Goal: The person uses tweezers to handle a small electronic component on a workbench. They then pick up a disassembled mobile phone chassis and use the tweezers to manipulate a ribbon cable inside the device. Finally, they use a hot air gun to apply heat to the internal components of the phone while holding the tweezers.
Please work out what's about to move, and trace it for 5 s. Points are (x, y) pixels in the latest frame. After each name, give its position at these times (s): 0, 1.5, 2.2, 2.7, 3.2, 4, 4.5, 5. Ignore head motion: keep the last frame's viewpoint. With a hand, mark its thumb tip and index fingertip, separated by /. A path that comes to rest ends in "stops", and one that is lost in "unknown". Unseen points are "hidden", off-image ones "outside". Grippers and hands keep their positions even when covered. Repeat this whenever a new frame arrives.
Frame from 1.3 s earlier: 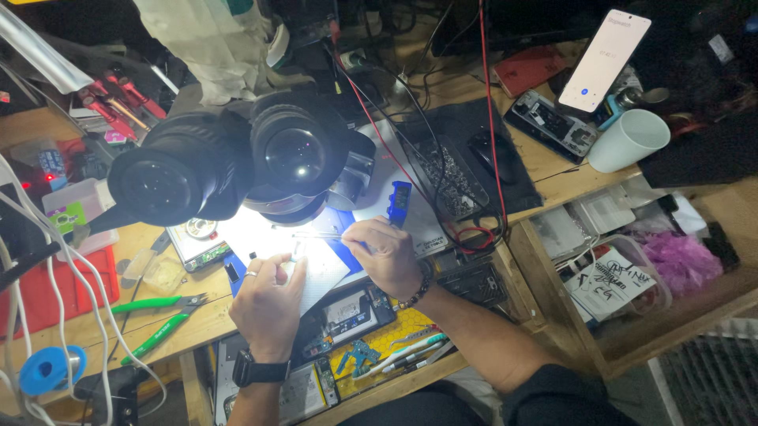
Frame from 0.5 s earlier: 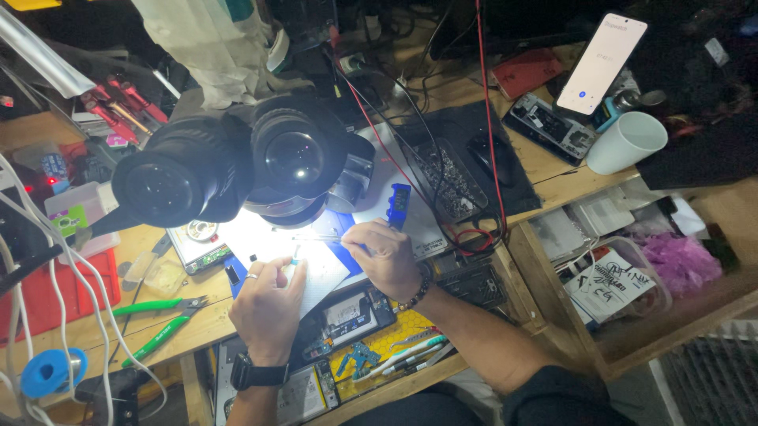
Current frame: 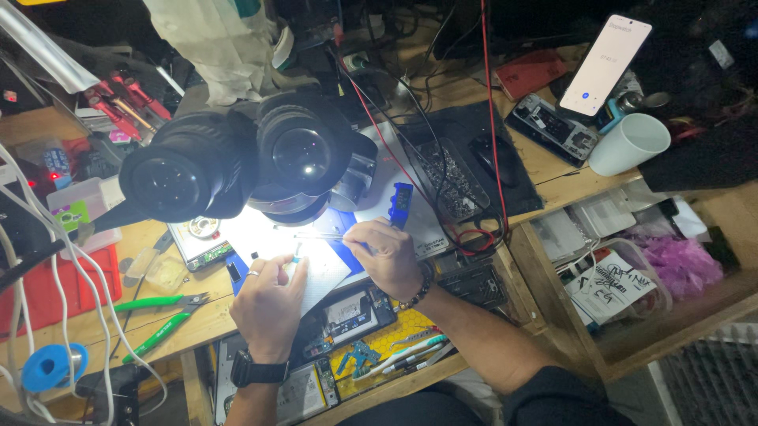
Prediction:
curved metal tweezers: (335, 239) (321, 240) (302, 248) (277, 256) (288, 252) (312, 226) (319, 222) (316, 233)
small blue circuit board: (297, 253) (293, 259) (281, 274) stops
left hand: (302, 262)/(290, 256) (294, 266)/(283, 265) (280, 295)/(265, 290) (286, 319)/(256, 305) (276, 318)/(257, 313) (279, 321)/(264, 309) (276, 316)/(266, 306) (283, 312)/(267, 306)
right hand: (347, 242)/(348, 236) (334, 240)/(335, 235) (323, 249)/(321, 246) (298, 255)/(294, 253) (308, 255)/(298, 252) (333, 235)/(323, 229) (343, 231)/(327, 223) (343, 238)/(329, 235)

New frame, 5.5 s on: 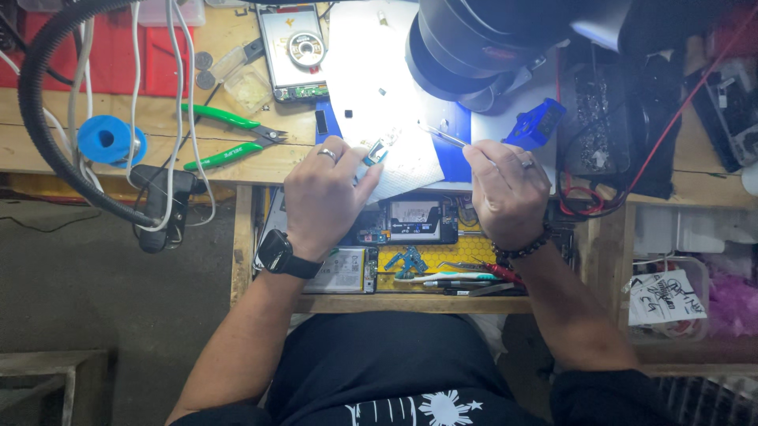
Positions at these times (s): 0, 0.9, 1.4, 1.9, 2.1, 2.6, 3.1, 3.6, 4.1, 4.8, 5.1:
curved metal tweezers: (451, 140) (429, 125) (456, 118) (458, 122) (460, 122) (465, 114) (461, 125) (465, 115) (444, 171) (450, 183) (452, 187)
left hand: (379, 169)/(366, 154) (384, 207)/(361, 169) (370, 198)/(361, 184) (371, 198)/(364, 181) (372, 199)/(364, 182) (372, 199)/(364, 183) (371, 197)/(365, 182) (372, 197)/(366, 182) (377, 191)/(363, 189) (357, 170)/(351, 151) (357, 177)/(349, 153)
right hand: (477, 159)/(468, 147) (441, 139)/(435, 129) (475, 142)/(468, 128) (474, 143)/(463, 133) (479, 144)/(467, 132) (481, 137)/(474, 122) (479, 149)/(474, 133) (483, 140)/(478, 126) (462, 181)/(468, 174) (467, 195)/(471, 185) (467, 201)/(473, 193)

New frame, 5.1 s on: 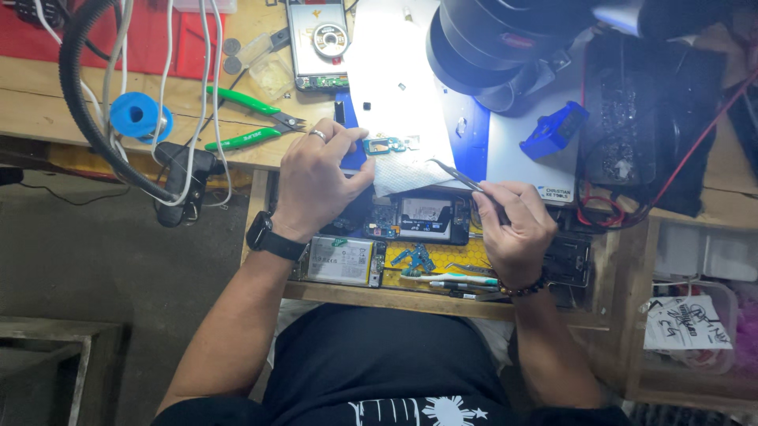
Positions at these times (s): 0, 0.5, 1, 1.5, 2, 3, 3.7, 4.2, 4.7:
curved metal tweezers: (464, 179) (450, 198) (459, 252) (461, 263) (457, 258) hidden hidden hidden hidden
small blue circuit board: (390, 146) (390, 152) (392, 153) (403, 152) (381, 160) stops
left hand: (369, 160)/(364, 136) (368, 162)/(363, 147) (369, 162)/(366, 148) (381, 164)/(375, 145) (340, 202)/(327, 173) (164, 182)/(160, 178) (238, 166)/(208, 143) (217, 201)/(146, 187) (230, 199)/(205, 178)
right hand: (479, 194)/(486, 185) (466, 210)/(473, 203) (472, 257)/(480, 246) (478, 266)/(483, 255) (477, 270)/(479, 256) (464, 256)/(465, 245) (467, 252)/(469, 241) (478, 262)/(479, 252) (468, 259)/(466, 250)

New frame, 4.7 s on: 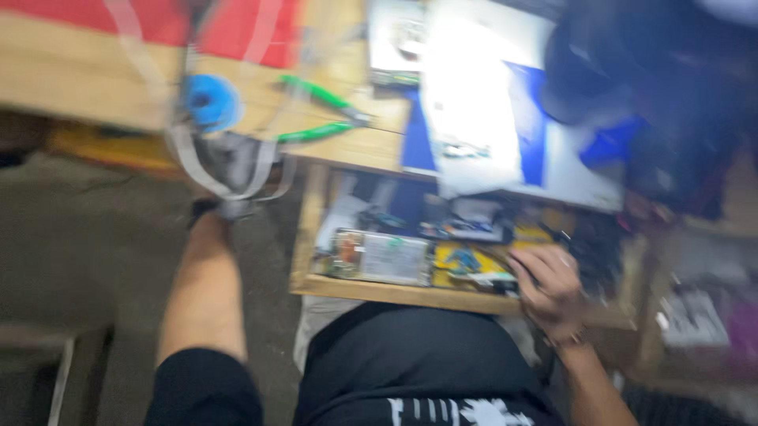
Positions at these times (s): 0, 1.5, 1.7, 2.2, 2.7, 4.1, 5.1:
small blue circuit board: (465, 150) (465, 150) (465, 150) (465, 150) (465, 150) (519, 146) (530, 145)
dark metal circuit board holder with knobs: hidden (630, 269) (635, 262) (593, 233) (473, 161) (465, 144) (503, 163)
left hand: (262, 169)/(241, 143) (433, 302)/(433, 290) (469, 285)/(470, 271) (512, 235)/(510, 211) (422, 172)/(423, 155) (405, 159)/(403, 141) (460, 191)/(439, 157)
right hand: (512, 258)/(512, 249) (623, 291)/(648, 248) (622, 288)/(639, 240) (575, 263)/(603, 203) (525, 163)/(539, 131) (523, 164)/(533, 150) (518, 174)/(539, 168)

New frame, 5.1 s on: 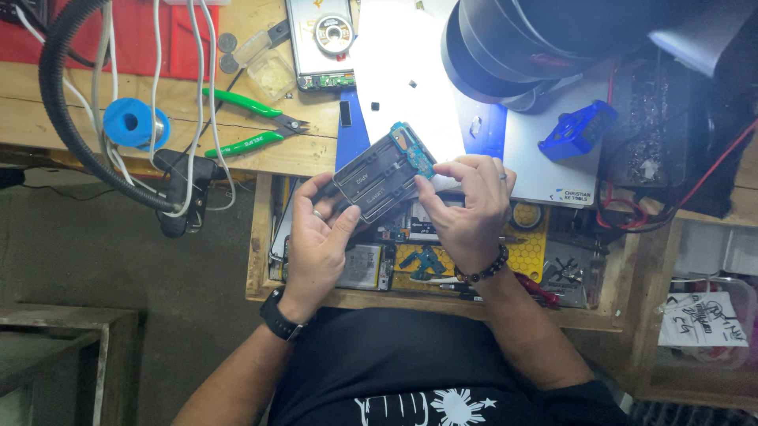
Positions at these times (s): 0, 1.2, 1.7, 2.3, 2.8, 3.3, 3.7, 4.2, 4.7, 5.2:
small blue circuit board: (413, 150) (435, 150) (447, 145) hidden hidden hidden hidden hidden hidden (456, 141)
dark metal circuit board holder with knobs: (380, 178) (378, 164) (376, 163) (376, 164) (376, 165) (372, 165) (373, 166) (372, 168) (378, 167) (387, 165)
left hand: (353, 210)/(331, 172) (322, 182)/(317, 166) (320, 176)/(331, 173) (322, 181)/(328, 168) (311, 172)/(329, 178) (316, 176)/(313, 164) (324, 181)/(320, 166) (321, 189)/(314, 170) (319, 177)/(320, 172) (333, 178)/(334, 171)
right hand: (417, 180)/(437, 172) (460, 165)/(471, 151) (455, 179)/(473, 149) (396, 200)/(392, 119) (390, 206)/(394, 130) (392, 201)/(395, 130) (394, 201)/(394, 131) (395, 203)/(394, 132) (401, 201)/(394, 136) (487, 236)/(487, 231)

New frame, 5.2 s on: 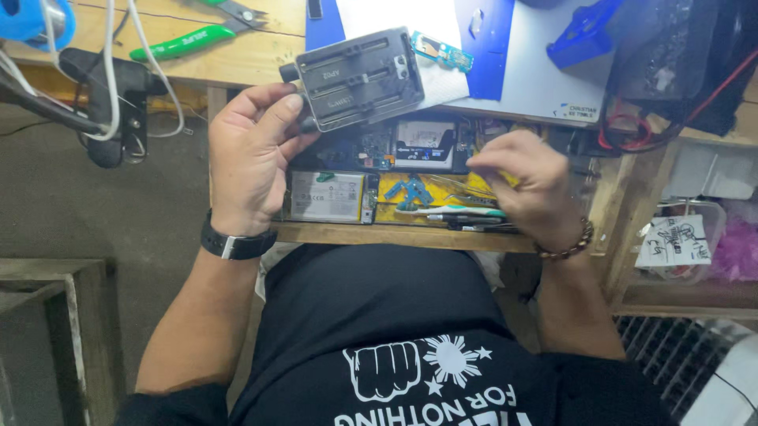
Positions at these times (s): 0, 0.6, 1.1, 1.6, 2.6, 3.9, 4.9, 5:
curved metal tweezers: (483, 193) (466, 180) (357, 127) (348, 125) (507, 153) (513, 128) (482, 60) (473, 58)
dark metal circuit board holder with knobs: (358, 80) (357, 82) (349, 78) (352, 79) (360, 77) (351, 83) (342, 82) (340, 83)
left hand: (290, 99)/(292, 90) (298, 106)/(300, 94) (294, 117)/(293, 95) (297, 121)/(296, 100) (299, 110)/(304, 95) (288, 103)/(303, 102) (266, 100)/(283, 105) (270, 99)/(282, 102)
right hand: (475, 166)/(476, 161) (466, 185)/(465, 173) (365, 147)/(363, 117) (361, 140)/(361, 125) (506, 154)/(508, 138) (497, 128)/(512, 120) (457, 70)/(470, 38) (456, 71)/(468, 38)

